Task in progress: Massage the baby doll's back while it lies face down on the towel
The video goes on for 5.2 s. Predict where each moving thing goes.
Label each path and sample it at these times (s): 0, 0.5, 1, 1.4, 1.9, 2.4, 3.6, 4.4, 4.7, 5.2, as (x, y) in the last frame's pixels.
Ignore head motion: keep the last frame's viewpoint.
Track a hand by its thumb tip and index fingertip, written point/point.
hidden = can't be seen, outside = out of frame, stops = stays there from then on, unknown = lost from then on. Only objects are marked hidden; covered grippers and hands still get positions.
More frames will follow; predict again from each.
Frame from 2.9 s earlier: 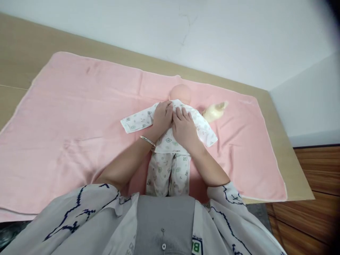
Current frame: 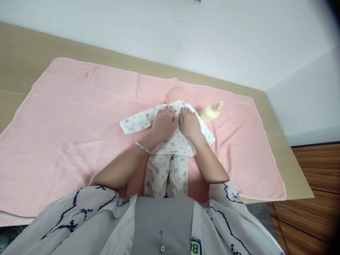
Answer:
left hand: (175, 118)/(178, 112) (174, 114)/(172, 106) (173, 112)/(172, 106) (174, 116)/(171, 108) (171, 111)/(174, 108) (172, 117)/(175, 111) (173, 115)/(174, 111) (172, 112)/(169, 104) (175, 116)/(174, 108) (172, 113)/(171, 106)
right hand: (183, 113)/(179, 111) (179, 114)/(178, 108) (176, 115)/(180, 107) (179, 112)/(180, 106) (175, 123)/(176, 116) (180, 114)/(181, 110) (178, 118)/(175, 115) (181, 114)/(180, 108) (179, 114)/(179, 108) (176, 119)/(177, 110)

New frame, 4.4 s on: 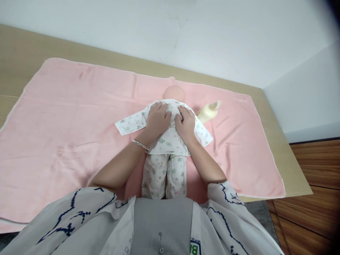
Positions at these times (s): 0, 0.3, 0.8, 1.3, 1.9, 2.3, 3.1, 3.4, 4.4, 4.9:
right hand: (178, 114)/(177, 107) (177, 114)/(177, 107) (173, 119)/(175, 109) (174, 117)/(177, 108) (177, 114)/(179, 106) (176, 117)/(174, 111) (174, 116)/(176, 106) (174, 116)/(177, 106) (168, 121)/(169, 108) (165, 123)/(165, 111)

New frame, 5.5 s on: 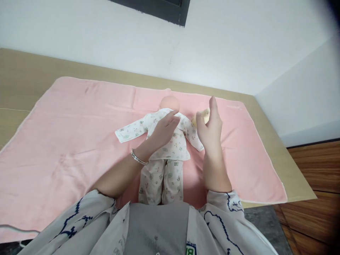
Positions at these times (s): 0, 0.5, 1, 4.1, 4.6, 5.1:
left hand: (179, 117)/(179, 111) (191, 109)/(203, 112) (184, 112)/(199, 116) unknown
right hand: (201, 114)/(212, 96) (197, 114)/(203, 102) (193, 116)/(198, 100) (154, 166)/(184, 132) unknown

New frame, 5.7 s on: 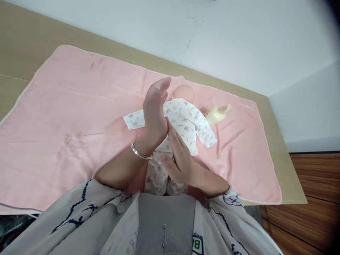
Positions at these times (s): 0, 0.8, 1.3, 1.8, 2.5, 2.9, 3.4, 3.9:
left hand: (157, 89)/(171, 82) (167, 105)/(173, 102) (167, 105)/(173, 103) (167, 105)/(172, 102) (171, 109)/(178, 104) (178, 115)/(176, 106) (180, 119)/(179, 109) (179, 113)/(178, 105)
right hand: (160, 156)/(170, 120) (177, 119)/(173, 110) (177, 119)/(177, 109) (175, 122)/(181, 110) (179, 121)/(179, 109) (184, 114)/(189, 106) (186, 112)/(186, 107) (182, 116)/(181, 117)

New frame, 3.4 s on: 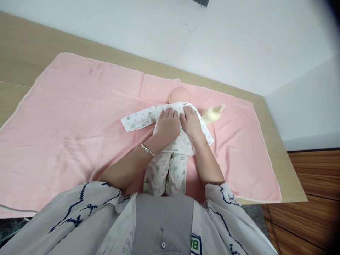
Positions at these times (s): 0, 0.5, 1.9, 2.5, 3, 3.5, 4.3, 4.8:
left hand: (176, 120)/(175, 110) (175, 114)/(174, 107) stops
right hand: (182, 113)/(182, 108) (178, 117)/(177, 118) (181, 116)/(179, 118) (181, 112)/(181, 113) (181, 115)/(182, 108) (180, 119)/(179, 111) (178, 122)/(178, 113) (179, 119)/(179, 110)

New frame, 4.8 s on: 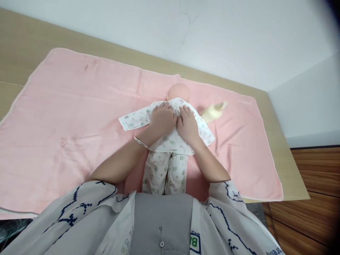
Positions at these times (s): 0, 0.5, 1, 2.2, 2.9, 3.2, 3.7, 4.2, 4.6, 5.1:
left hand: (174, 113)/(172, 108) (173, 111)/(171, 103) (173, 111)/(170, 103) (174, 114)/(172, 114) (175, 114)/(173, 112) (170, 108)/(171, 109) (173, 114)/(172, 117) (175, 115)/(172, 113) (171, 109)/(173, 107) (174, 114)/(174, 111)

